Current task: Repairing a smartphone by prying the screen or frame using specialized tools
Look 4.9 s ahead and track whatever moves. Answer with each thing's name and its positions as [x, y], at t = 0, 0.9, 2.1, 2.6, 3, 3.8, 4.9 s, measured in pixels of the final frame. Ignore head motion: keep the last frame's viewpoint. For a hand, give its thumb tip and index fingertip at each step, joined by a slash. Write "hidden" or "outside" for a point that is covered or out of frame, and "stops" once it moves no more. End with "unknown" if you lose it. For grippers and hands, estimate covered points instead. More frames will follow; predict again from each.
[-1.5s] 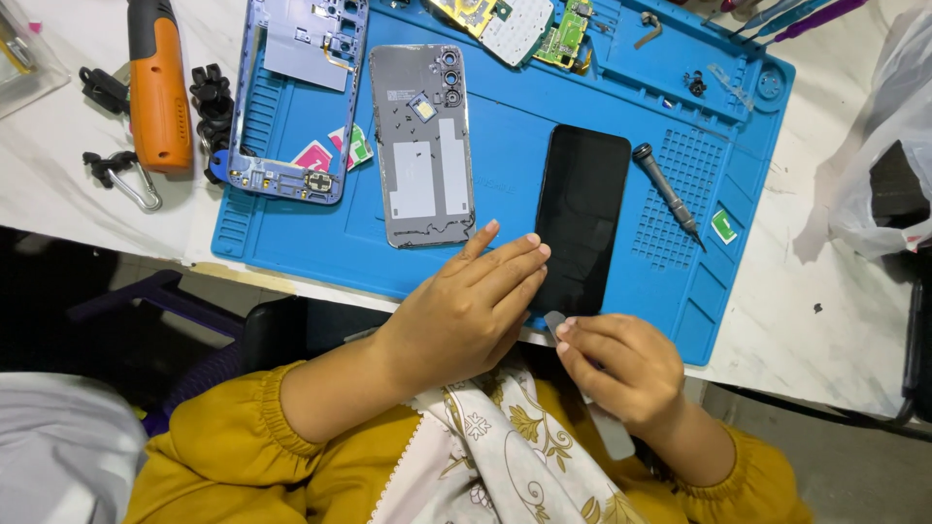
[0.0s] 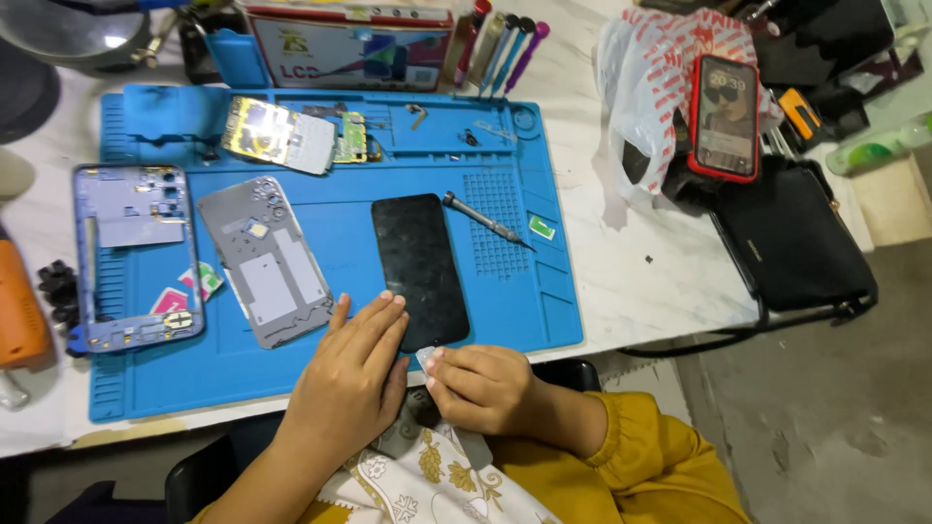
black smartphone screen assembly: [421, 271] [421, 271] [484, 236] [424, 197] [410, 192] stops
flat metal pry tool with red label: [433, 367] [460, 405] [598, 274] [532, 169] [517, 128] [519, 127] [530, 164]
left hand: [403, 354]/[408, 318] [398, 343]/[416, 312] [499, 273]/[492, 190] [453, 226]/[401, 140] [444, 218]/[381, 137] [445, 219]/[383, 133] [449, 218]/[419, 174]
right hand: [431, 385]/[437, 389] [438, 393]/[435, 387] [559, 259]/[561, 255] [458, 187]/[454, 181] [443, 163]/[448, 152] [449, 166]/[461, 149] [451, 172]/[465, 162]

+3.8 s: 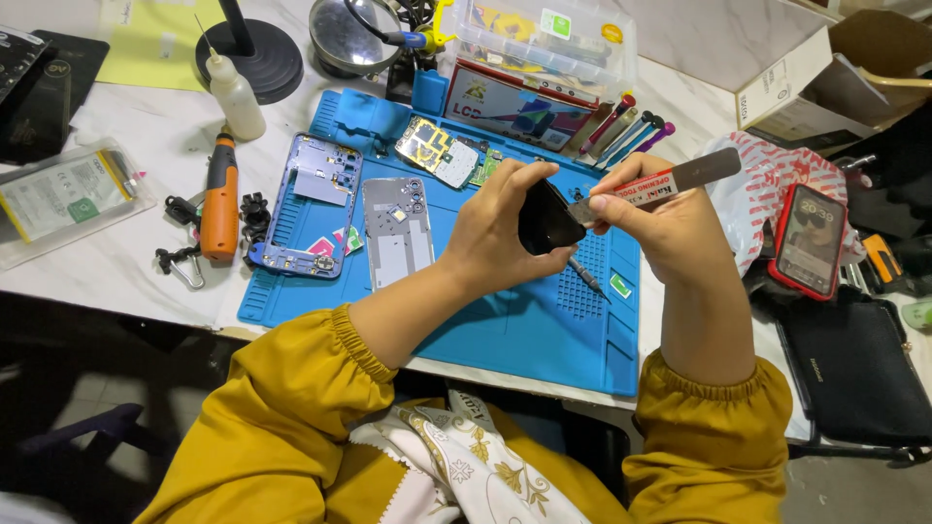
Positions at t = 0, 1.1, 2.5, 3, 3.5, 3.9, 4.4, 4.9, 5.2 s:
flat metal pry tool with red label: [654, 186] [657, 215] [649, 230] [632, 271] [599, 292] [622, 281] [645, 274] [618, 307] [607, 316]
left hand: [565, 243]/[553, 162] [571, 242]/[568, 199] [568, 241]/[556, 207] [568, 237]/[558, 205] [563, 236]/[549, 163] [562, 240]/[543, 188] [568, 248]/[546, 199] [573, 251]/[554, 205] [572, 249]/[548, 207]
right hand: [588, 201]/[598, 192] [591, 205]/[602, 201] [589, 214]/[597, 209] [583, 228]/[587, 226] [577, 232]/[573, 233] [581, 229]/[575, 234] [576, 241]/[582, 239] [580, 246]/[570, 247] [575, 252]/[568, 248]

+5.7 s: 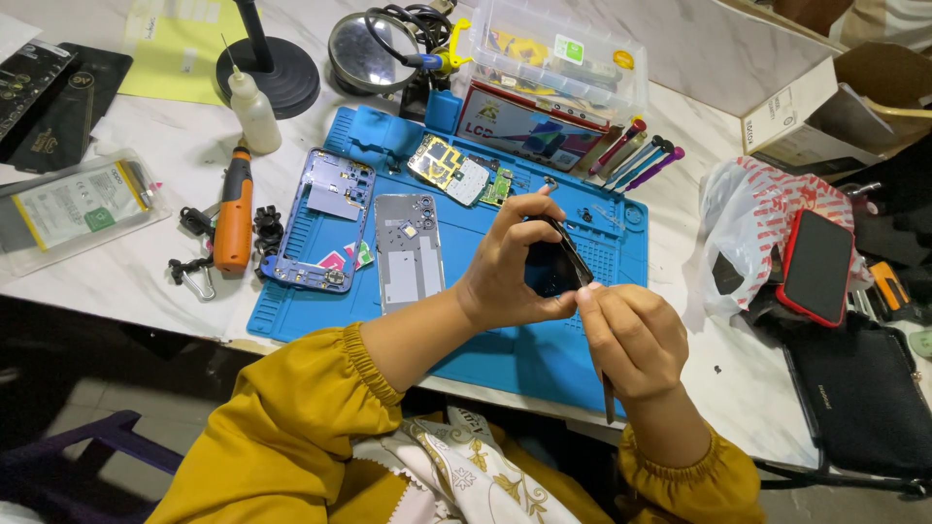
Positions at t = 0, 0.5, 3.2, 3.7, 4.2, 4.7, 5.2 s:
black smartphone screen assembly: [555, 262] [551, 264] [544, 233] [530, 283] [559, 234] [590, 265] [609, 263]
flat metal pry tool with red label: [603, 367] [588, 373] hidden hidden hidden [664, 282] [659, 280]
left hand: [584, 282]/[558, 238] [588, 286]/[555, 244] [575, 247]/[557, 214] [559, 253]/[540, 243] [588, 239]/[584, 209] [597, 236]/[596, 230] [603, 250]/[594, 238]

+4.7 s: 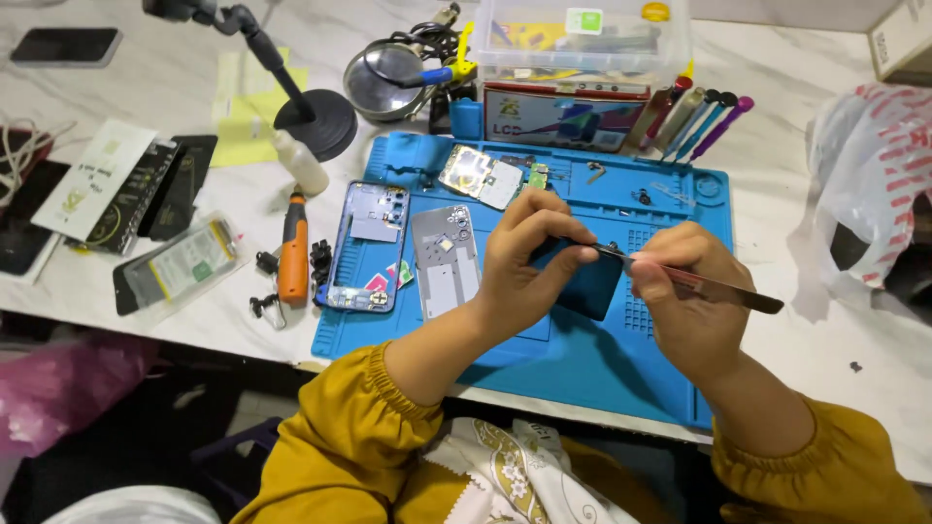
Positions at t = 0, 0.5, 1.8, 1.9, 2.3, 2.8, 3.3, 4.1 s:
black smartphone screen assembly: [587, 277] [616, 270] [596, 262] [596, 262] [597, 264] [598, 274] [603, 290] [594, 278]
flat metal pry tool with red label: [696, 282] [690, 280] [688, 355] [686, 359] [704, 332] [701, 332] [715, 373] [612, 380]
left hand: [591, 243]/[590, 236] [606, 257]/[595, 244] [629, 286]/[589, 213] [628, 286]/[591, 214] [628, 285]/[586, 217] [639, 298]/[580, 219] [645, 310]/[595, 245] [609, 287]/[586, 240]
right hand: [635, 262]/[640, 269] [633, 259]/[639, 268] [640, 321]/[635, 303] [636, 316]/[636, 303] [635, 311]/[639, 290] [650, 309]/[646, 289] [666, 341]/[679, 324] [621, 338]/[602, 347]

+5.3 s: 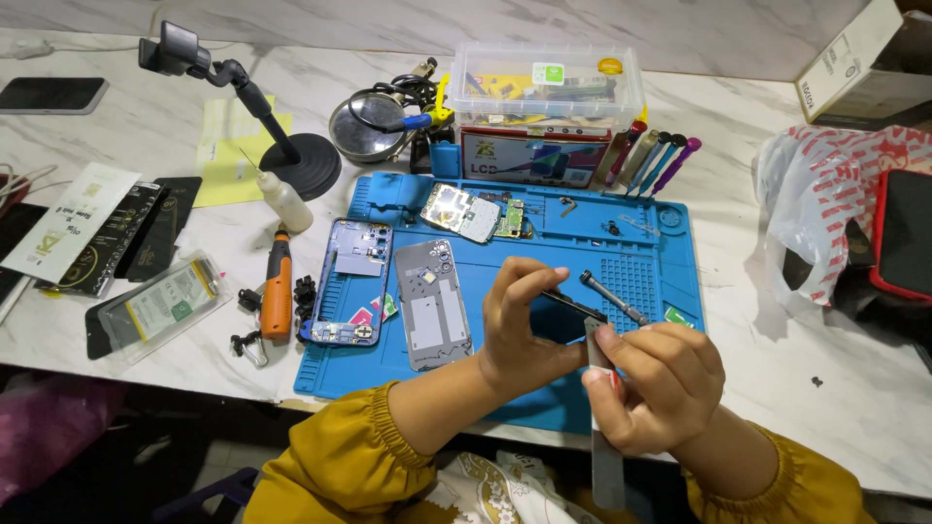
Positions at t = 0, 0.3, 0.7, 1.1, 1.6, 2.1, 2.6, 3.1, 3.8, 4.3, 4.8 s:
black smartphone screen assembly: [568, 311] [569, 318] [568, 315] [571, 306] [568, 304] [562, 292] [555, 286] [545, 287] [559, 291] [560, 292] [566, 300]
flat metal pry tool with red label: [604, 412] [674, 383] [676, 366] [682, 333] [685, 306] [687, 297] [673, 299] [656, 307] [672, 308] [673, 307] [675, 324]
left hand: [597, 323]/[559, 276] [604, 323]/[566, 278] [601, 324]/[565, 271] [597, 310]/[566, 259] [609, 317]/[565, 261] [599, 311]/[544, 245] [592, 304]/[540, 235] [573, 289]/[571, 272] [53, 406]/[28, 384] outside [583, 335]/[586, 354]
right hand: [601, 363]/[607, 339] [627, 346]/[630, 335] [628, 338]/[632, 331] [621, 319]/[622, 313] [638, 308]/[635, 303] [641, 292]/[642, 282] [627, 288]/[633, 281] [610, 294]/[613, 293] [624, 286]/[632, 286] [625, 285]/[632, 285] [626, 298]/[639, 298]

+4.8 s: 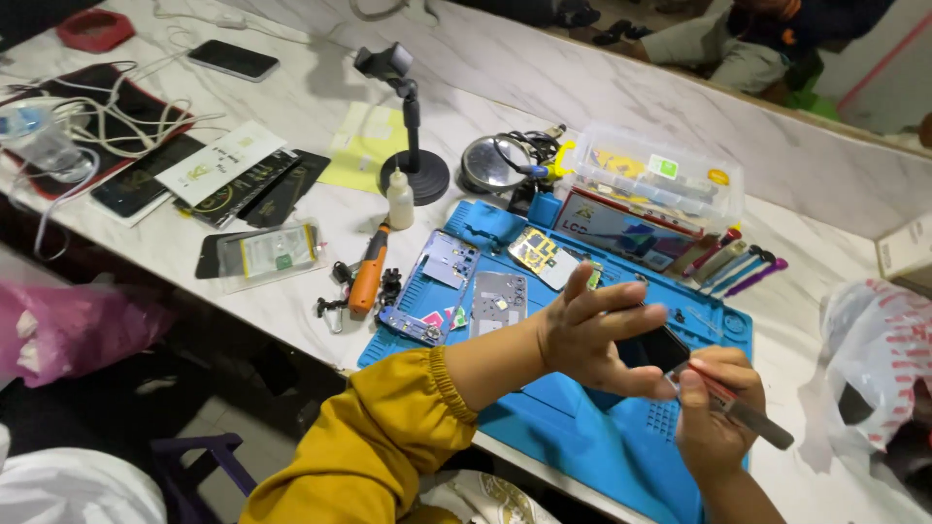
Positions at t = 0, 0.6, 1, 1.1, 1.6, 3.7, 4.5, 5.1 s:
black smartphone screen assembly: [652, 346] [653, 351] [648, 353] [652, 349] [657, 344] [608, 350] [649, 335] [652, 331]
flat metal pry tool with red label: [732, 408] [718, 409] [717, 413] [722, 404] [713, 412] hidden [703, 409] [709, 399]
left hand: [655, 384]/[666, 395] [685, 347]/[681, 349] [686, 351]/[677, 352] [687, 347]/[682, 351] [690, 344]/[683, 348] [620, 337]/[613, 347] [672, 334]/[675, 339] [682, 333]/[687, 308]
right hand: [688, 371]/[702, 374] [669, 370]/[684, 370] [672, 375]/[682, 381] [672, 374]/[683, 382] [667, 373]/[678, 383] [626, 353]/[638, 375] [660, 374]/[671, 383] [666, 367]/[677, 370]

